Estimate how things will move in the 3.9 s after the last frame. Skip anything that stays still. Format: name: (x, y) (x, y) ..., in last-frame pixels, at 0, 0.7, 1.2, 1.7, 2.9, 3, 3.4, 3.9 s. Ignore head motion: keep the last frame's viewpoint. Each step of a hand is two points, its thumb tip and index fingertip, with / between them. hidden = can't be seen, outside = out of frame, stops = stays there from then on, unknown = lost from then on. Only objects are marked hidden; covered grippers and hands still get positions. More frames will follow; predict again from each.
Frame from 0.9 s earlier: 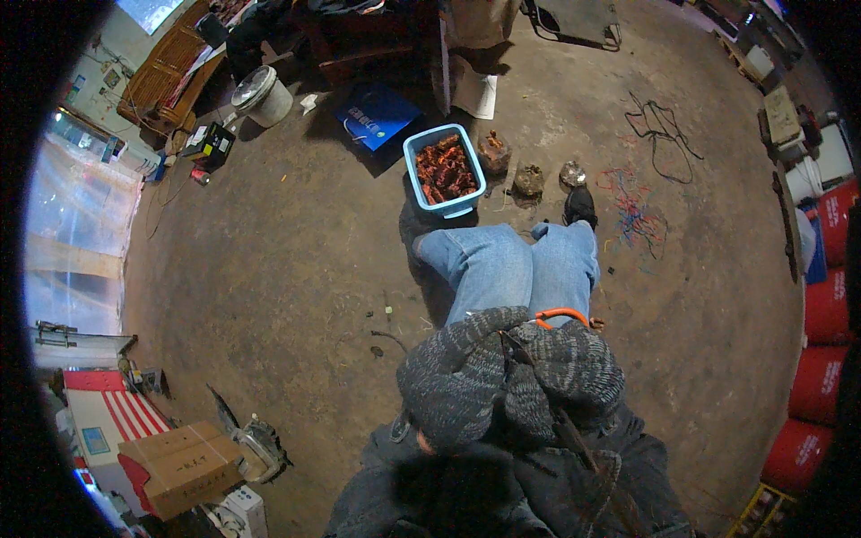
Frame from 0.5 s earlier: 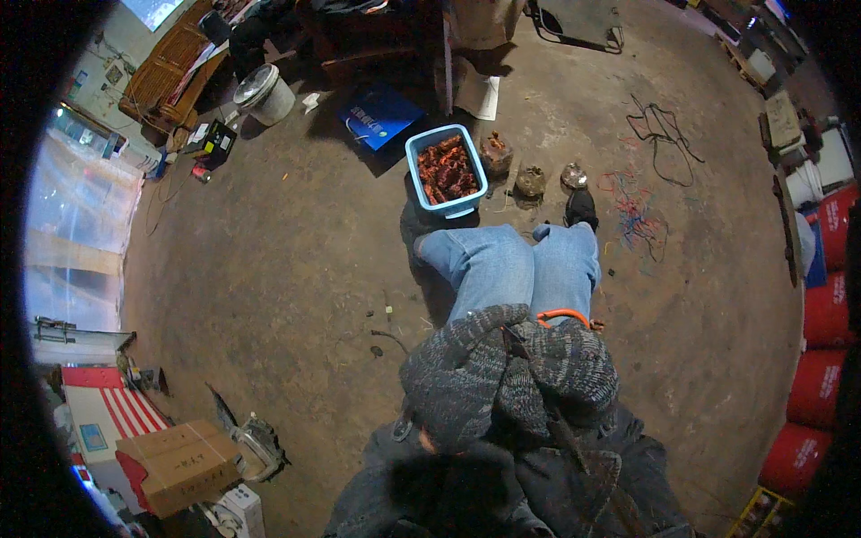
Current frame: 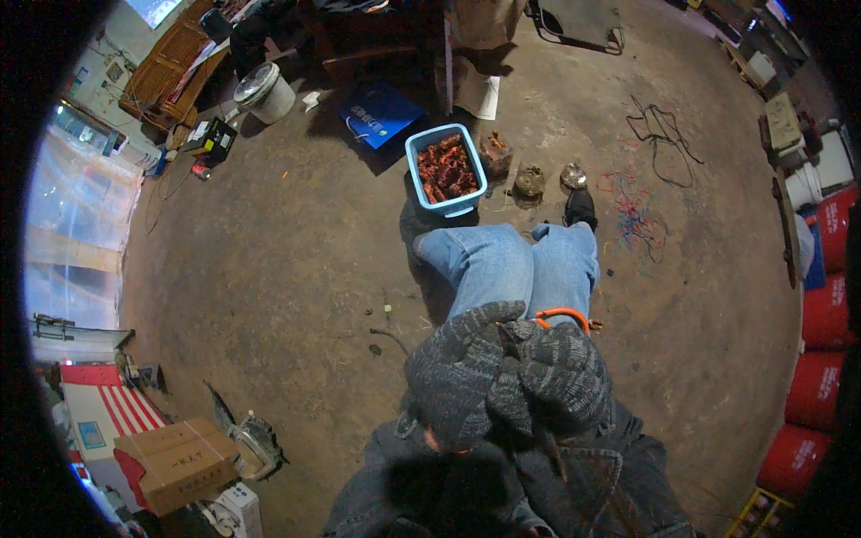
long metal utility knife: (540, 417) (530, 423) (529, 427) (527, 427) (627, 362) (619, 331) (610, 365) (581, 381)
left hand: (503, 353)/(500, 311) (504, 359)/(501, 313) (504, 361)/(511, 320) (498, 357)/(507, 323) (526, 350)/(525, 330) (532, 354)/(528, 338) (522, 329)/(514, 324) (528, 345)/(536, 321)
right hand: (510, 389)/(481, 335) (512, 374)/(474, 325) (493, 362)/(443, 335) (494, 370)/(464, 344) (559, 337)/(578, 312) (553, 334)/(569, 309) (576, 301)/(578, 268) (562, 332)/(539, 303)

